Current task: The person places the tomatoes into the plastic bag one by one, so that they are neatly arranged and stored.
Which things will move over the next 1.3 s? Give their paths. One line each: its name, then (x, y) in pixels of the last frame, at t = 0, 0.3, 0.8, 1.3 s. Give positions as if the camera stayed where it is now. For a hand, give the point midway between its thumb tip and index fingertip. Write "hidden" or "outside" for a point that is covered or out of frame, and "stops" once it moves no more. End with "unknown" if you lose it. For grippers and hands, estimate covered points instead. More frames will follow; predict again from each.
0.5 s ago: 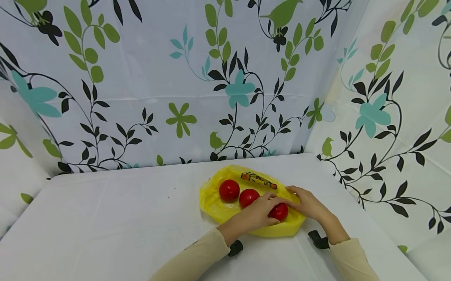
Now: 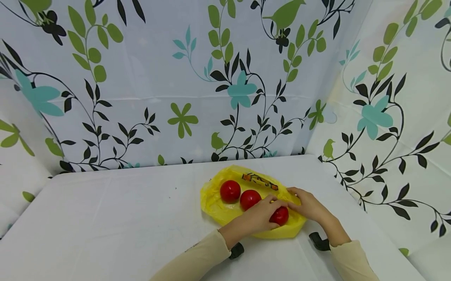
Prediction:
left hand: (280, 216) (279, 216) (282, 214) (273, 209)

